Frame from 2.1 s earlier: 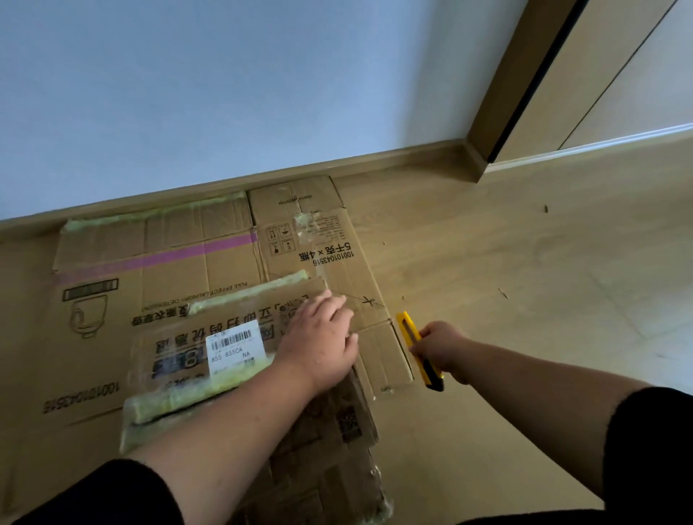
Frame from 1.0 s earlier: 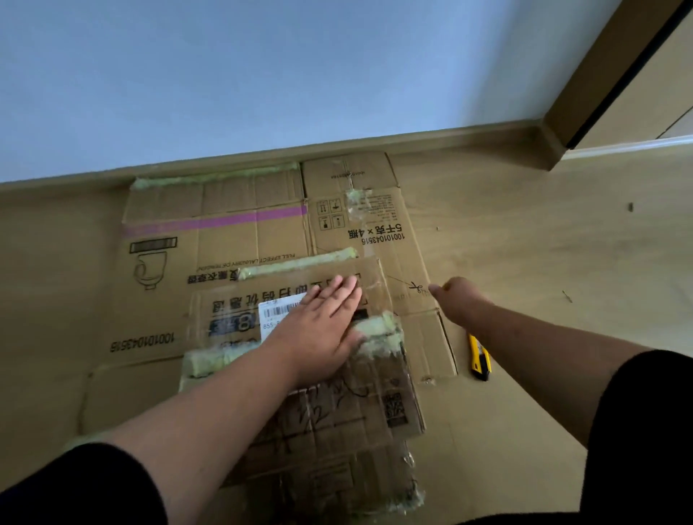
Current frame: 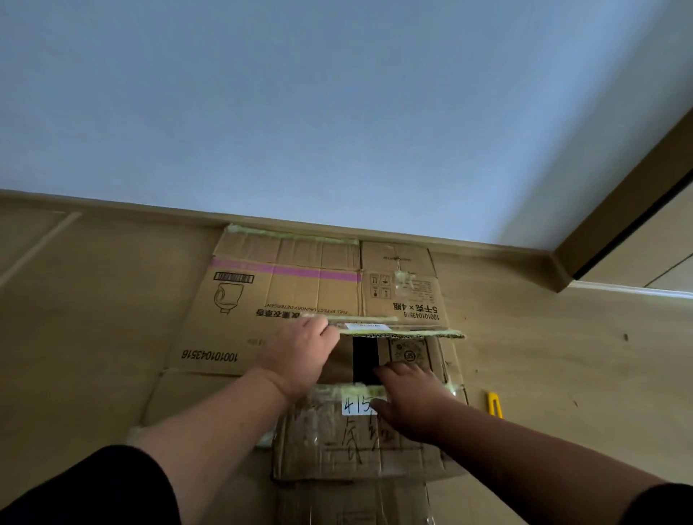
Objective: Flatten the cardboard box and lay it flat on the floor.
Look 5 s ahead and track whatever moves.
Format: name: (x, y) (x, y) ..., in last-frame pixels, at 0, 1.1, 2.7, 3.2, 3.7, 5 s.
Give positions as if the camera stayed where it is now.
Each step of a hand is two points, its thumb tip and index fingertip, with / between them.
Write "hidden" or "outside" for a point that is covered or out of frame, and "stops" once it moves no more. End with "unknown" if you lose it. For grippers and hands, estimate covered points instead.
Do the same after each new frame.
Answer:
SF Express cardboard box: (366, 411) (379, 421) (365, 364) (365, 379) (328, 340) (264, 356)
left hand: (298, 360)/(317, 353) (332, 381)/(351, 393) (198, 273)/(210, 270) (212, 292)/(205, 281) (232, 253)/(248, 282) (221, 383)/(191, 344)
right hand: (371, 400)/(371, 365) (387, 436)/(398, 444) (538, 330)/(551, 319) (503, 287)/(499, 283) (420, 294)/(412, 303) (286, 400)/(298, 366)

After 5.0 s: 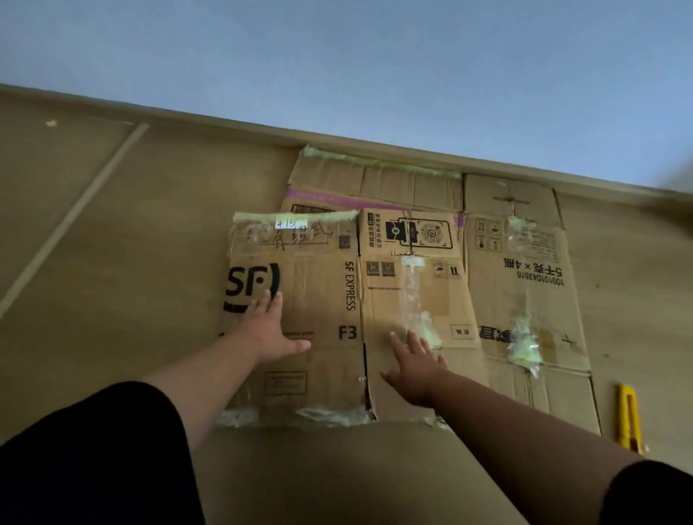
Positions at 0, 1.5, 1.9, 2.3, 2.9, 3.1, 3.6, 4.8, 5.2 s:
SF Express cardboard box: (355, 314) (372, 300) (386, 273) (434, 265) (421, 254) (415, 256) stops
yellow utility knife: (629, 419) (629, 419) (629, 419) (629, 419) (629, 419) (629, 419) (629, 419) (621, 416) (610, 353)
left hand: (309, 340)/(275, 290) (263, 311)/(237, 294) (274, 267)/(251, 247) (325, 252)/(304, 236) (330, 278)/(307, 248) (336, 307)/(318, 265) (337, 306)/(325, 266) (412, 356)/(407, 316) (412, 352)/(405, 314)
right hand: (381, 368)/(392, 327) (486, 352)/(497, 346) (512, 314)/(525, 305) (566, 310)/(583, 303) (519, 316)/(542, 287) (492, 340)/(507, 306) (496, 338)/(513, 309) (606, 441)/(617, 453) (608, 371)/(605, 377)

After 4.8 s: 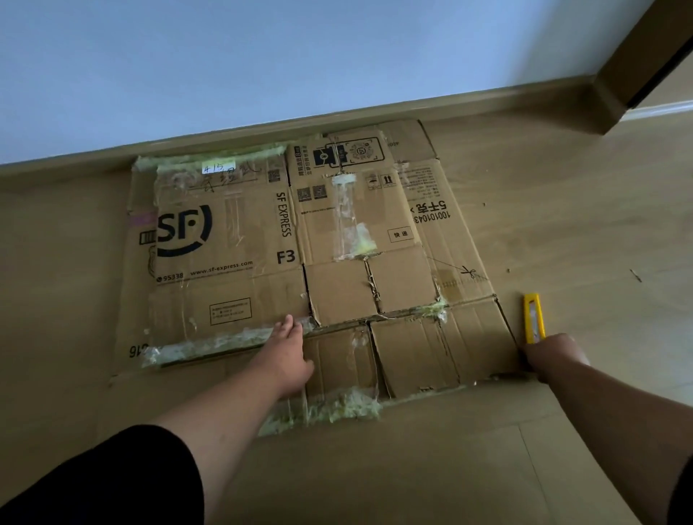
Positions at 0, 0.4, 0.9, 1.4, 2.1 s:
yellow utility knife: (534, 325) (500, 270) (305, 270) (265, 256) (270, 251)
left hand: (309, 354)/(294, 312) (306, 350)/(293, 311) (241, 355)/(230, 317) (238, 318)/(229, 281) (262, 294)/(256, 260)
right hand: (526, 355)/(539, 363) (503, 289)/(504, 296) (337, 269)/(332, 266) (293, 262)/(303, 227) (309, 275)/(303, 246)

